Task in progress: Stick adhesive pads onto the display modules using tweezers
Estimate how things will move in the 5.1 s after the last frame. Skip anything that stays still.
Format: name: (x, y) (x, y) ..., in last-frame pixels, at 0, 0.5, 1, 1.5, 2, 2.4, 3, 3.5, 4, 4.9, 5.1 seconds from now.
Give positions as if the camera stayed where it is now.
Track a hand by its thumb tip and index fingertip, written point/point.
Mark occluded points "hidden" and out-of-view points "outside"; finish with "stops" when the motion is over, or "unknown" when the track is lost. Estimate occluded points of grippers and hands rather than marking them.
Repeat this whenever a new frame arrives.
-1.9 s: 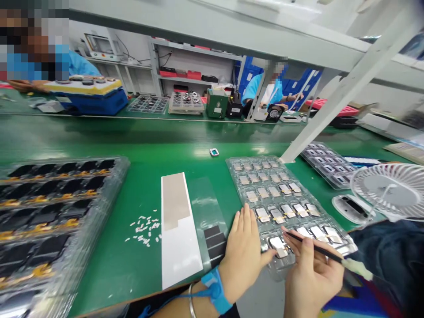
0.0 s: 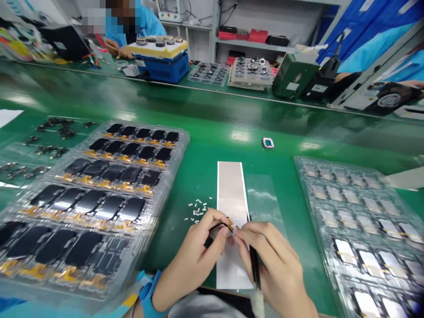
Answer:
black tweezers with taped grip: (254, 265) (247, 259) (243, 254) (267, 248) (264, 246) (265, 244) (267, 243) (268, 240) (269, 236) stops
display module with orange flex cable: (219, 228) (219, 230) (192, 222) (213, 235) (215, 232) stops
left hand: (227, 227)/(229, 230) (226, 230)/(232, 233) (195, 212)/(198, 214) (222, 236)/(221, 235) (222, 231)/(221, 231) (220, 230)/(220, 233) (223, 228)/(222, 234) (225, 229)/(220, 232) (226, 231)/(220, 231) (227, 232)/(222, 233) (223, 228)/(222, 233)
right hand: (243, 238)/(236, 235) (237, 232)/(230, 228) (229, 223)/(221, 228) (228, 231)/(227, 240) stops

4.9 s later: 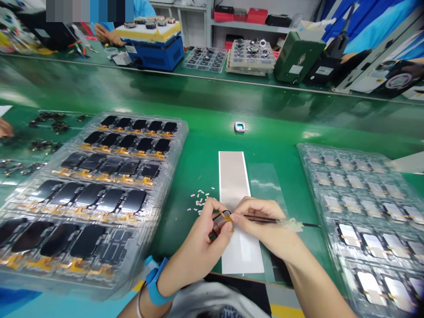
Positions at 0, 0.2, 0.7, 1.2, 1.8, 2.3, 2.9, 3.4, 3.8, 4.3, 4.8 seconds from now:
black tweezers with taped grip: (276, 221) (276, 223) (292, 210) (271, 201) (271, 201) (277, 203) (273, 215) (276, 240) (288, 236) (283, 250) (298, 246)
display module with orange flex cable: (221, 221) (221, 220) (225, 223) (234, 236) (235, 239) (236, 238) (227, 229) (230, 236) (228, 235) (227, 236) (237, 232)
small beige adhesive pad: hidden hidden hidden hidden hidden (234, 211) (238, 227) (237, 233) (237, 233) (234, 241) (240, 234)
left hand: (232, 220)/(227, 221) (227, 216)/(226, 221) (230, 223)/(230, 226) (233, 238)/(241, 239) (232, 241)/(240, 245) (234, 241)/(243, 241) (226, 231)/(236, 228) (227, 237)/(240, 232) (226, 236)/(238, 232) (226, 236)/(238, 231) (233, 220)/(238, 224)
right hand: (229, 217)/(233, 224) (231, 218)/(233, 225) (252, 206)/(253, 199) (249, 202)/(255, 202) (249, 202)/(255, 203) (255, 202)/(263, 205) (252, 220)/(259, 219) (250, 238)/(252, 238) (261, 234)/(264, 235) (257, 242)/(261, 245) (270, 233)/(282, 240)

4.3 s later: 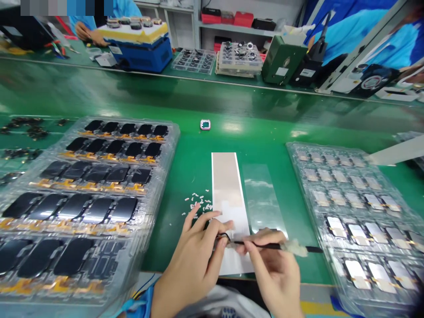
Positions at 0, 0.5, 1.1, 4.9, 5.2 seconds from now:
black tweezers with taped grip: (277, 246) (290, 242) (289, 240) (294, 233) (241, 243)
display module with orange flex cable: (223, 238) (232, 233) (232, 230) (98, 275) (98, 275)
display module with orange flex cable: (74, 256) (74, 256) (74, 256) (182, 256) (210, 230)
small beige adhesive pad: (230, 242) (235, 234) (237, 232) hidden hidden
left hand: (222, 237)/(233, 231) (228, 221)/(233, 225) (231, 222)/(236, 226) (177, 253)/(185, 255) (211, 228)/(210, 224)
right hand: (252, 241)/(256, 244) (264, 232)/(275, 237) (262, 228)/(274, 234) (273, 229)/(264, 234) (228, 225)/(223, 218)

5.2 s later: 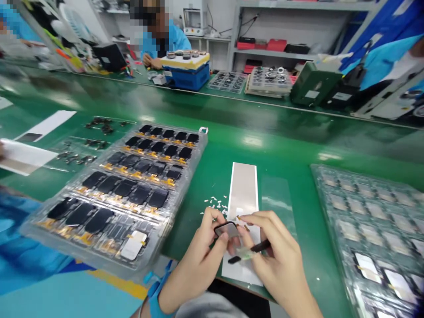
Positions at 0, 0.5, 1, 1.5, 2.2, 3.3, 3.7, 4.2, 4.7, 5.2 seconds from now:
black tweezers with taped grip: (255, 249) (251, 254) (249, 248) (232, 208) (244, 206) (237, 212) (254, 200) (288, 237) (296, 252) (297, 256)
display module with orange flex cable: (227, 231) (225, 225) (225, 227) (230, 248) (214, 225) (214, 220) (218, 223) (232, 245) (235, 229) (237, 229)
left hand: (227, 229)/(227, 227) (234, 225)/(236, 227) (231, 228)/(237, 229) (234, 255)/(241, 255) (220, 219)/(215, 222) (217, 217)/(219, 219) (219, 220)/(218, 221) (232, 247)/(241, 241) (233, 218)/(235, 220) (234, 218)/(239, 223)
right hand: (244, 230)/(240, 222) (244, 227)/(239, 223) (243, 222)/(236, 222) (221, 206)/(219, 208) (220, 216)/(222, 228) (219, 214)/(230, 227) (242, 202)/(238, 216) (264, 232)/(264, 235) (276, 240)/(281, 244) (274, 241)/(281, 247)

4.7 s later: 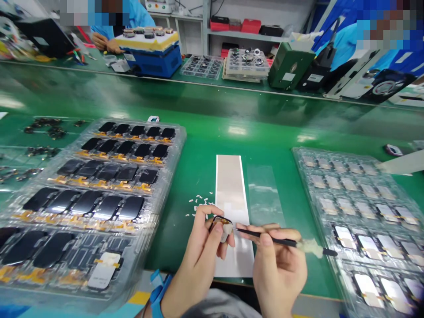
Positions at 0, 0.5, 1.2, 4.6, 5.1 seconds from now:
partly filled clear plastic tray: (358, 215) (358, 215) (358, 215) hidden (308, 128)
full clear tray of white-backed modules: (356, 209) (356, 209) (356, 209) hidden (306, 125)
display module with orange flex cable: (223, 228) (224, 228) (225, 229) hidden (66, 270)
display module with orange flex cable: (53, 250) (53, 250) (53, 250) (207, 219) (199, 210)
left hand: (218, 217)/(222, 218) (220, 217)/(226, 220) (220, 219)/(226, 225) (209, 217)/(203, 219) (203, 205)/(193, 207)

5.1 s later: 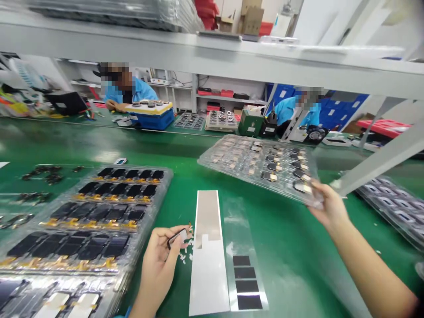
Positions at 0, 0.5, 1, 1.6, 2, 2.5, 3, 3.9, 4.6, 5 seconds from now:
black tweezers with taped grip: hidden hidden hidden hidden outside outside (251, 296) (207, 233) (207, 229) (207, 235)
partly filled clear plastic tray: (265, 166) (235, 158) (234, 159) (263, 162) (318, 255) (336, 264) (304, 234) stops
full clear tray of white-backed modules: (261, 165) (234, 158) (233, 161) (222, 159) stops
display module with orange flex cable: (178, 238) (172, 229) (177, 228) (173, 236) (182, 247) (184, 243) (178, 251) stops
left hand: (180, 233)/(173, 238) (176, 224)/(168, 230) (181, 224)/(171, 229) (175, 231)/(176, 236) (186, 243)/(174, 243) (186, 240)/(185, 234) (186, 243)/(189, 245) (183, 245)/(186, 248) stops
right hand: (309, 176)/(300, 178) (267, 153)/(267, 154) (265, 155)/(266, 156) (307, 183)/(303, 191) outside outside (241, 280)/(231, 275) (194, 230)/(195, 237) (182, 241)/(188, 253) (186, 242)/(190, 251)

